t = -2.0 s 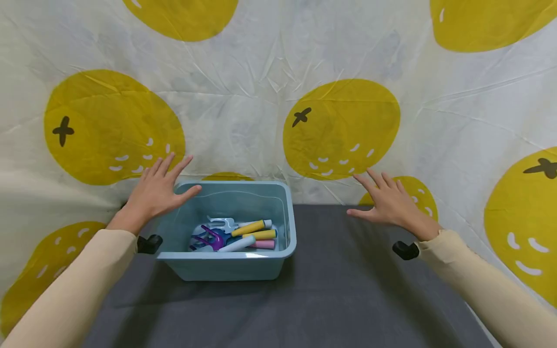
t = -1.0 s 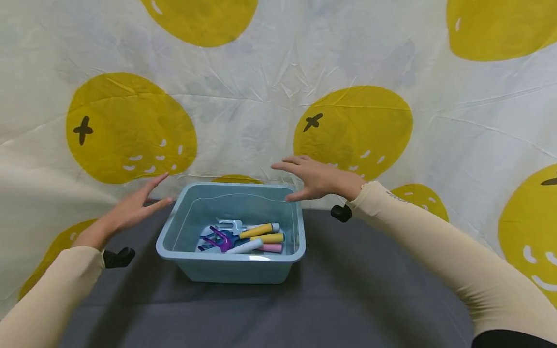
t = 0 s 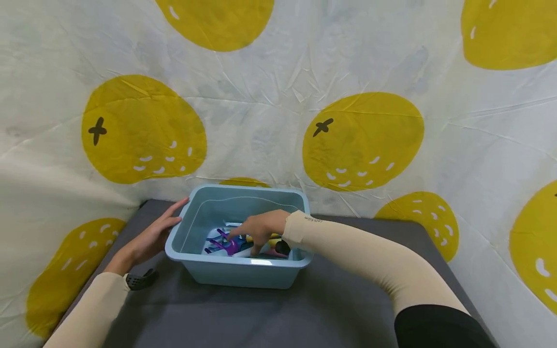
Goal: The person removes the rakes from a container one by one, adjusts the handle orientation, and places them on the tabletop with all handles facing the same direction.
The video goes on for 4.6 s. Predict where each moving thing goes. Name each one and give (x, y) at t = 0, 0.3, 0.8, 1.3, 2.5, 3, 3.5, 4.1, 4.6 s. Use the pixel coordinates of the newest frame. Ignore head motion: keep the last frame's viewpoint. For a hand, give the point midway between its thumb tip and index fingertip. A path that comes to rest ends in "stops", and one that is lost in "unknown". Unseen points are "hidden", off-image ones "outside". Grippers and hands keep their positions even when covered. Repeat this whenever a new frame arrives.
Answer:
light blue hand rake: (241, 254) (242, 254) (241, 255) (233, 244) (304, 183) (357, 191) (384, 216) (396, 243) (397, 246)
right hand: (244, 250) (249, 260) (244, 259) (247, 244) (317, 192) (368, 201) (393, 226) (404, 250) (407, 254)

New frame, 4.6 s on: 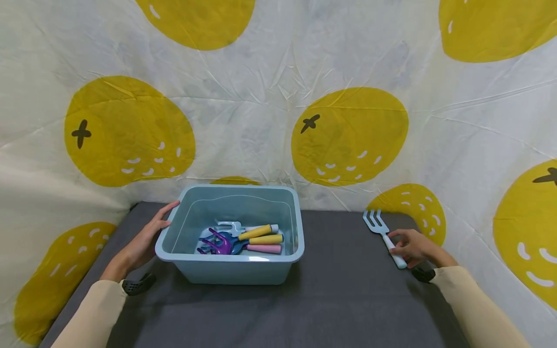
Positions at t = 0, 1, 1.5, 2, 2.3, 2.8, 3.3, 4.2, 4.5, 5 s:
purple rake with pink handle: (242, 246) (242, 246) (242, 246) (242, 246) (242, 246) (242, 246) (242, 246) (236, 249) (236, 249) (232, 228)
right hand: (396, 246) (385, 216) (346, 186) (296, 181) (272, 191) (246, 229) (252, 255) (244, 261) (244, 260) (240, 234)

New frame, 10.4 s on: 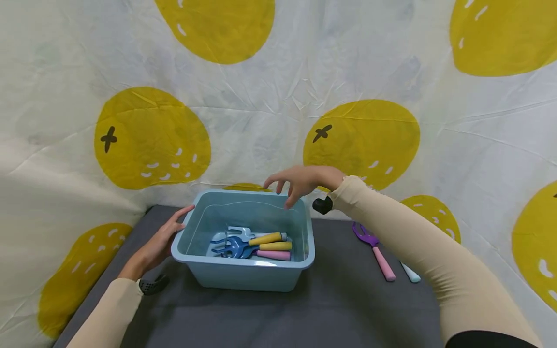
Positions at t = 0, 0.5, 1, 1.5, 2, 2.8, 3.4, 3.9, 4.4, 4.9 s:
blue rake with yellow handle: (250, 243) (250, 243) (250, 243) (250, 242) (251, 240) (264, 204) (297, 187) (316, 187) (334, 195) (346, 216)
right hand: (279, 199) (255, 222) (254, 240) (261, 242) (263, 240) (276, 207) (309, 193) (328, 193) (345, 204) (355, 225)

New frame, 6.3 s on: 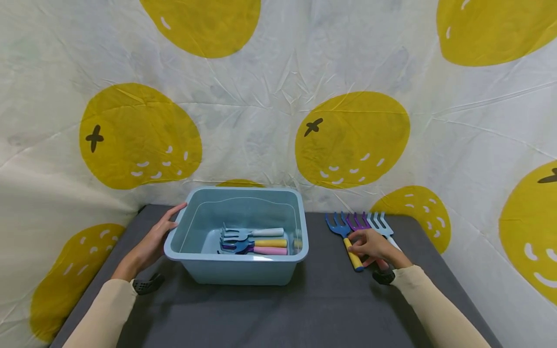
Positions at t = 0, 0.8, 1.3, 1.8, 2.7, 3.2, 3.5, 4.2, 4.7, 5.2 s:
right hand: (355, 246) (355, 245) (352, 223) (335, 196) (291, 191) (261, 203) (252, 216) (260, 236) (266, 242) (265, 241)

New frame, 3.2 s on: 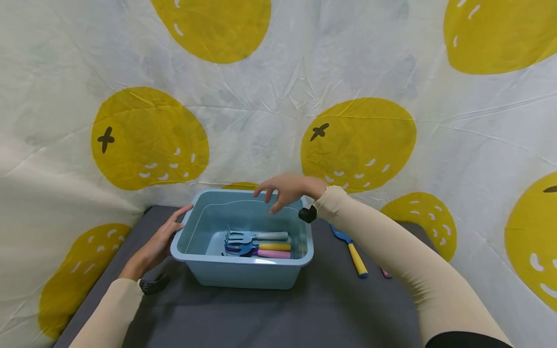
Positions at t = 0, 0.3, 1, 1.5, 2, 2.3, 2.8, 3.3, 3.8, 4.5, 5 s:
light blue hand rake: (257, 236) (257, 236) (257, 236) (256, 241) (257, 242) (257, 231) (267, 206) (298, 193) (340, 205) (390, 246) (414, 286)
right hand: (267, 206) (258, 218) (264, 239) (271, 244) (269, 244) (268, 232) (276, 209) (311, 200) (350, 212) (402, 255) (425, 296)

